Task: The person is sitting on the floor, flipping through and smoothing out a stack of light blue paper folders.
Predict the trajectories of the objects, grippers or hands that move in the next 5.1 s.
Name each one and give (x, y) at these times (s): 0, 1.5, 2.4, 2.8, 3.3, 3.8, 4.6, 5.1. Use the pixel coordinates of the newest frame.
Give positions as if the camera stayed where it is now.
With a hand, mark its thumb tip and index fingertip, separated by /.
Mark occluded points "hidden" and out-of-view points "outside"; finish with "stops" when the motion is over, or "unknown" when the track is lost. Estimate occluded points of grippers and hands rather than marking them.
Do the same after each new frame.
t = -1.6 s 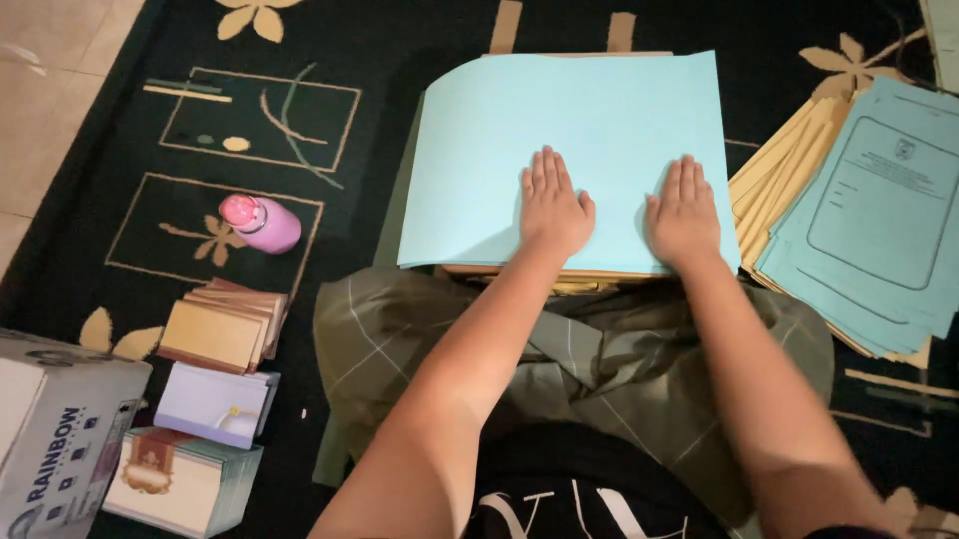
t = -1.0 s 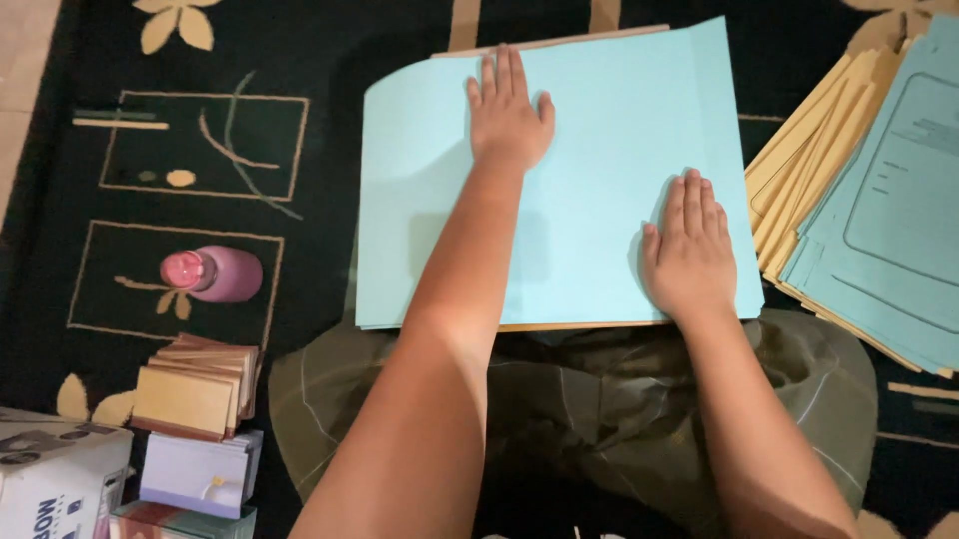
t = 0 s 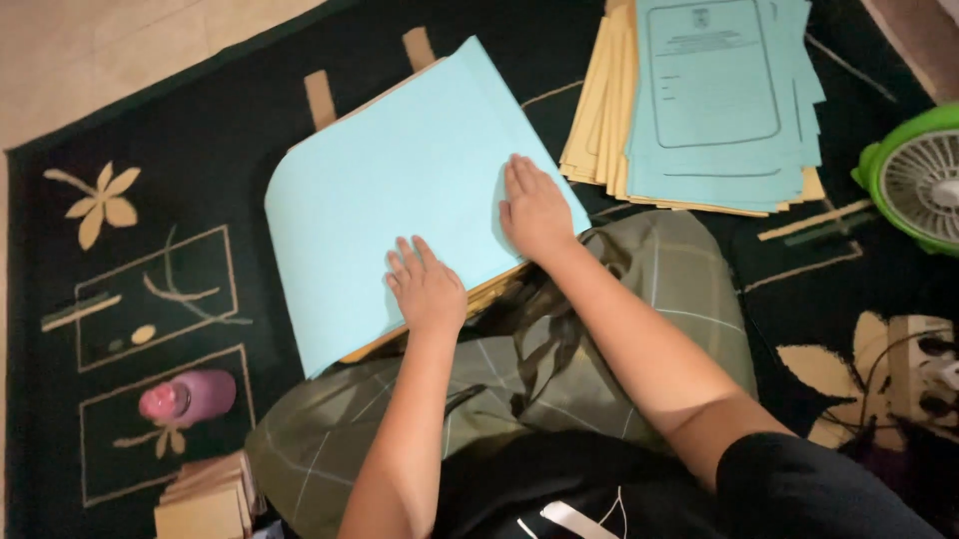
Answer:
light blue printed paper folder: (712, 75) (655, 101) (468, 166) (472, 176) (461, 182) (460, 184) (464, 181) (469, 178)
left hand: (440, 267)/(418, 240) (628, 132)/(608, 123) (318, 332)/(309, 304) (362, 311)/(367, 278) (374, 313)/(365, 282) (387, 316)/(369, 281) stops
right hand: (504, 205)/(511, 164) (686, 147)/(712, 139) (532, 243)/(536, 208) (541, 240)/(543, 208) (533, 246)/(539, 212) (530, 248)/(535, 215) (532, 260)/(547, 222) (528, 261)/(553, 223)

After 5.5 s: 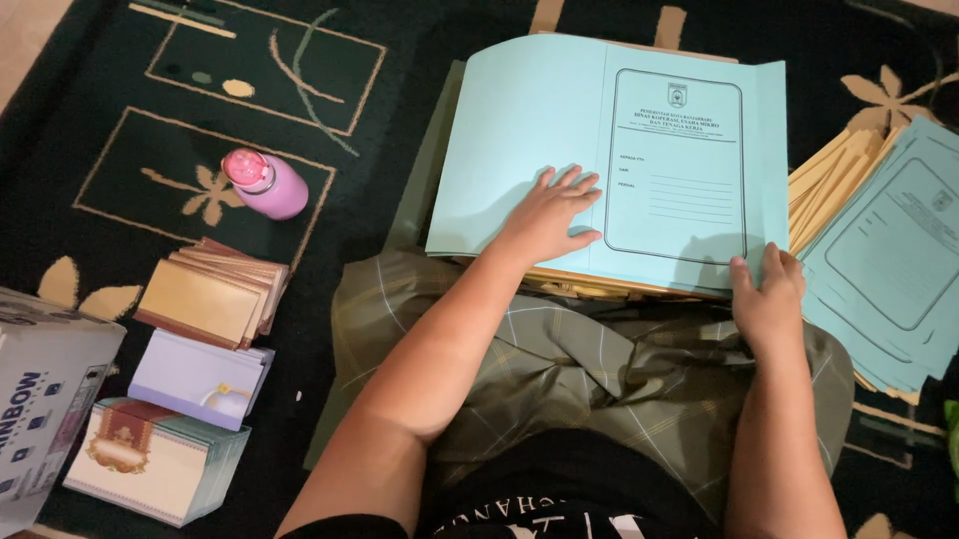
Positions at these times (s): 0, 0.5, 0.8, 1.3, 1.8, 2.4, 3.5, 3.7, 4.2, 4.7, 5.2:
light blue printed paper folder: (682, 168) (688, 163) (689, 147) (634, 158) (632, 168) (630, 174) (614, 167) (606, 158) (604, 158) (615, 167) (592, 153)
left hand: (594, 236)/(597, 192) (596, 240)/(601, 198) (587, 231)/(603, 190) (429, 122)/(448, 86) (579, 194)/(585, 163) (595, 210)/(595, 172) (601, 213)/(599, 169) (599, 209)/(598, 169) (596, 208)/(591, 163) (604, 221)/(604, 178) (589, 208)/(590, 170)
right hand: (739, 263)/(771, 249) (724, 224)/(679, 209) (640, 250)/(641, 233) (602, 255)/(593, 222) (592, 265)/(596, 221) (676, 267)/(731, 238) (723, 224)/(764, 201) (714, 148)/(754, 130) (727, 119)/(748, 97) (720, 251)/(757, 219) (680, 101)/(726, 73)

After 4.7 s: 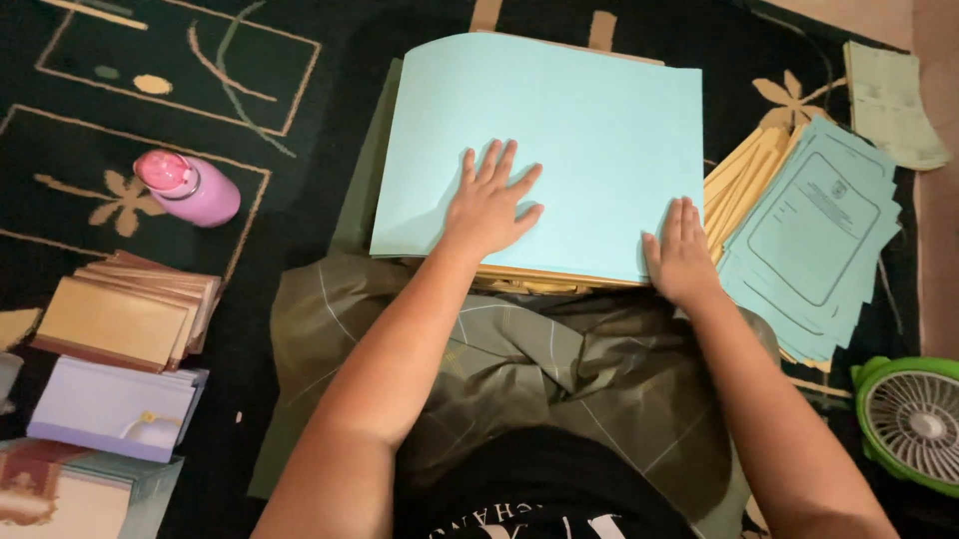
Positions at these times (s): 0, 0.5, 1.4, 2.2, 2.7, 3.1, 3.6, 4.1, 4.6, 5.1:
light blue printed paper folder: (542, 156) (523, 156) (562, 175) (573, 180) stops
left hand: (539, 209)/(536, 169) (524, 198)/(524, 164) (542, 192)/(527, 159) (559, 194)/(537, 156) (548, 178)/(530, 143) (545, 117)/(525, 85) (545, 193)/(535, 155) (556, 239)/(552, 207) (557, 240)/(554, 208) (550, 240)/(541, 205)
right hand: (646, 234)/(677, 204) (602, 101)/(640, 77) (583, 193)/(599, 165) (584, 190)/(601, 160) (583, 192)/(595, 162) (580, 205)/(596, 173) (582, 190)/(592, 160) (609, 221)/(637, 196) (567, 227)/(586, 193) (602, 197)/(633, 177)

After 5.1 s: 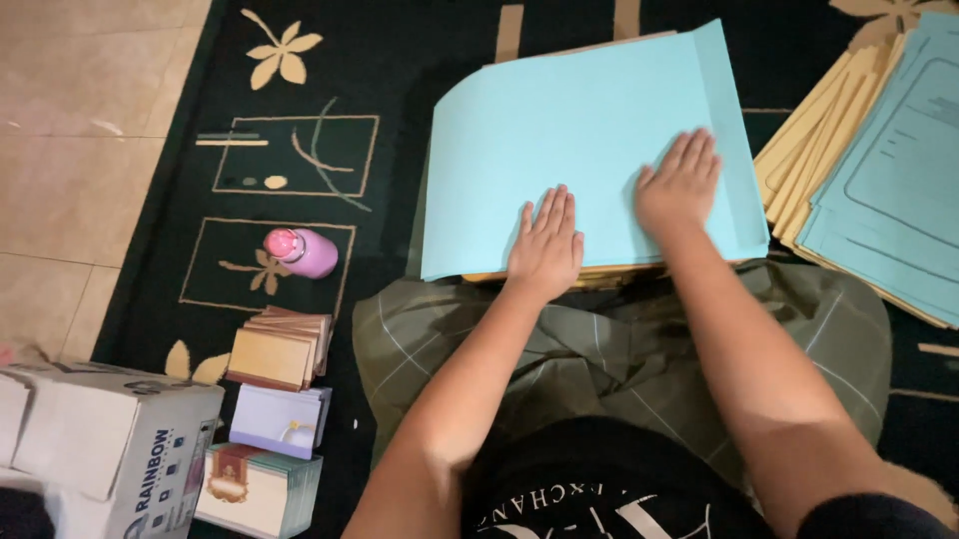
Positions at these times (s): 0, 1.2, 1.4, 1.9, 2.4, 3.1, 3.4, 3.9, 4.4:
light blue printed paper folder: (899, 157) (899, 157) (899, 157) (899, 157) (899, 157) (957, 160) (956, 161) (956, 157) (949, 163)
left hand: (578, 233)/(569, 198) (588, 98)/(563, 77) (585, 84)/(562, 60) (601, 209)/(586, 176) (641, 189)/(625, 158) (655, 194)/(633, 156) stops
right hand: (646, 170)/(685, 137) (627, 190)/(651, 159) (626, 186)/(648, 156) (637, 186)/(657, 152) (656, 296)/(655, 247) (805, 203)/(867, 198) (808, 209)/(853, 194) (812, 211)/(845, 190) (812, 217)/(843, 189)

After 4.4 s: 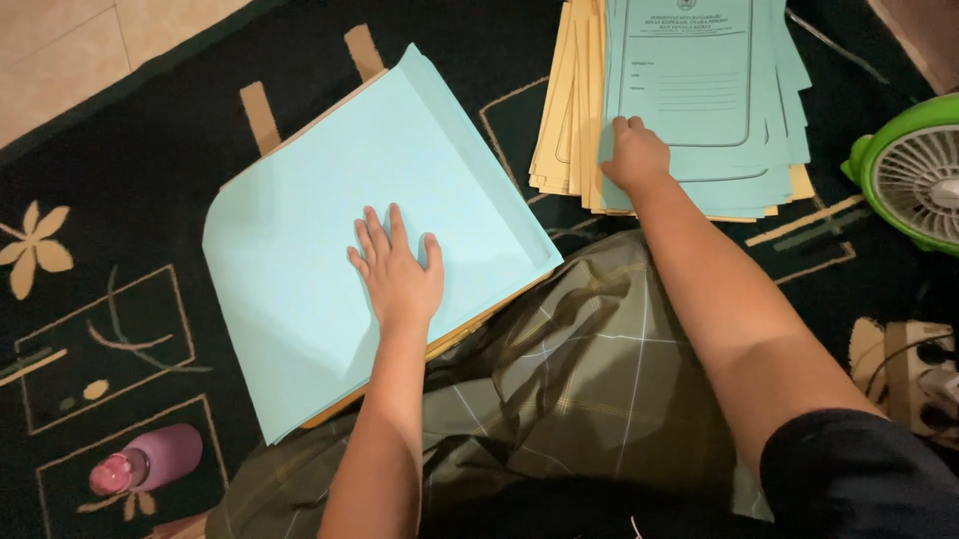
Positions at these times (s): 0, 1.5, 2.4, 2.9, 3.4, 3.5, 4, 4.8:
light blue printed paper folder: (685, 75) (378, 195) (413, 179) (416, 176) (416, 176) (414, 179) (409, 179) (349, 229)
left hand: (429, 238)/(393, 209) (340, 311)/(338, 281) (383, 310)/(361, 271) (404, 333)/(361, 268) (404, 331)/(361, 268) (405, 331)/(360, 268) (397, 320)/(367, 267) (54, 505)/(46, 457)
right hand: (607, 166)/(620, 129) (509, 252)/(528, 222) (533, 220)/(526, 188) (531, 224)/(528, 193) (514, 227)/(536, 196) (504, 229)/(525, 199) (439, 215)/(423, 216) (379, 319)/(365, 277)

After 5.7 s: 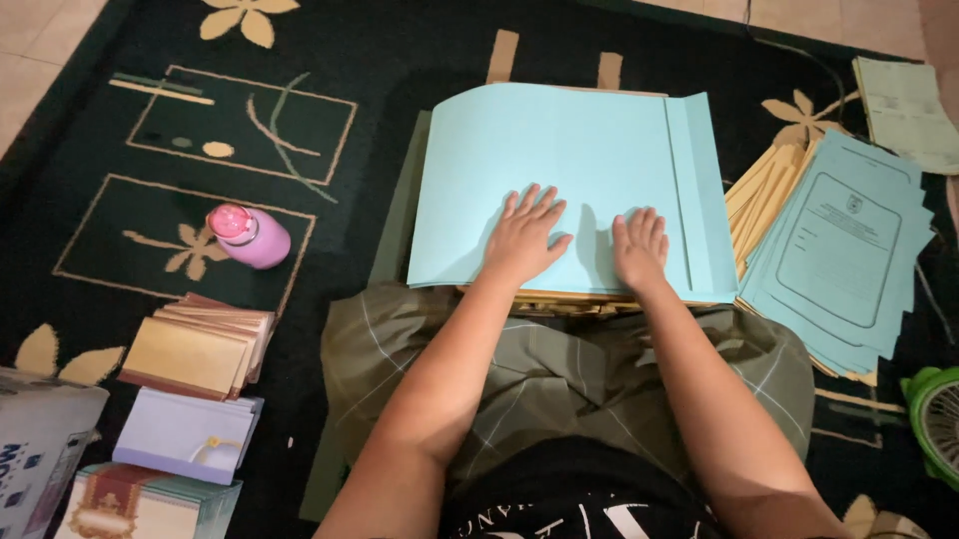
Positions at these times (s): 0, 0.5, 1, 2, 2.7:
light blue printed paper folder: (569, 190) (567, 188) (564, 188) (551, 183) (544, 178)
left hand: (568, 239)/(562, 203) (567, 236)/(561, 200) (571, 231)/(555, 194) (575, 236)/(542, 184) (577, 228)/(547, 175)
right hand: (617, 219)/(640, 211) (672, 233)/(705, 225) (667, 213)/(690, 193) (630, 159)/(654, 134) (623, 116)/(658, 90)

